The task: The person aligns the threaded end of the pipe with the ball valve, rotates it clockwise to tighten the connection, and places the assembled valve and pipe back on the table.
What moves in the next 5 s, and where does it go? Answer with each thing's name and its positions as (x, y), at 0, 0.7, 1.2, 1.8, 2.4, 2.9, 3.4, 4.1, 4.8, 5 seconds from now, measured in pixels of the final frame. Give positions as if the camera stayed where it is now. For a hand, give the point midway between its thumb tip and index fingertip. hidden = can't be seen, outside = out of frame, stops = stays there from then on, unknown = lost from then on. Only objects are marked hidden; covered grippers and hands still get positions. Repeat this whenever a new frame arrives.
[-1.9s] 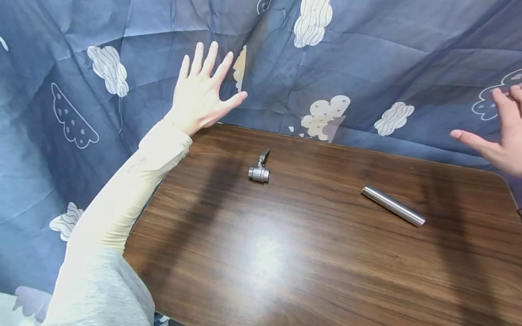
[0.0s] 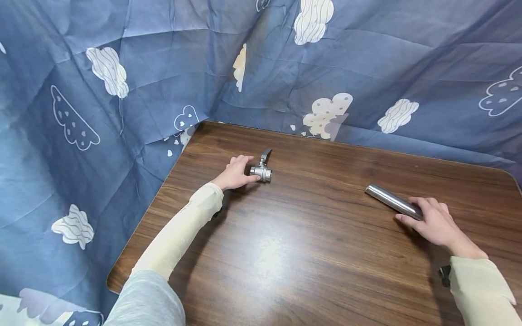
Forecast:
metal ball valve with lever handle: (262, 172) (262, 171) (262, 172) (262, 173) (261, 164) (262, 158) (268, 158) (281, 160) (289, 165) (289, 164)
silver steel pipe: (396, 203) (397, 203) (398, 203) (399, 201) (397, 193) (390, 184) (378, 176) (348, 175) (334, 178) (333, 178)
left hand: (265, 167) (272, 174) (271, 175) (272, 175) (271, 165) (272, 159) (278, 159) (290, 161) (297, 166) (297, 166)
right hand: (411, 208) (417, 211) (419, 211) (418, 209) (417, 201) (405, 192) (394, 186) (368, 183) (356, 186) (355, 186)

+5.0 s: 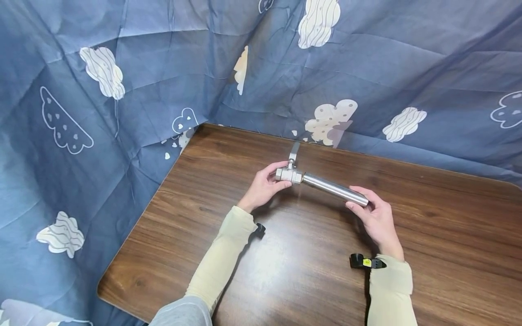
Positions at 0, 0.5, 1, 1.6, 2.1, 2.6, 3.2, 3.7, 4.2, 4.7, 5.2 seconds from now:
right hand: (358, 196) (360, 196) (361, 196) (362, 195) (361, 194) (363, 192) (365, 192) (366, 193) (367, 198) stops

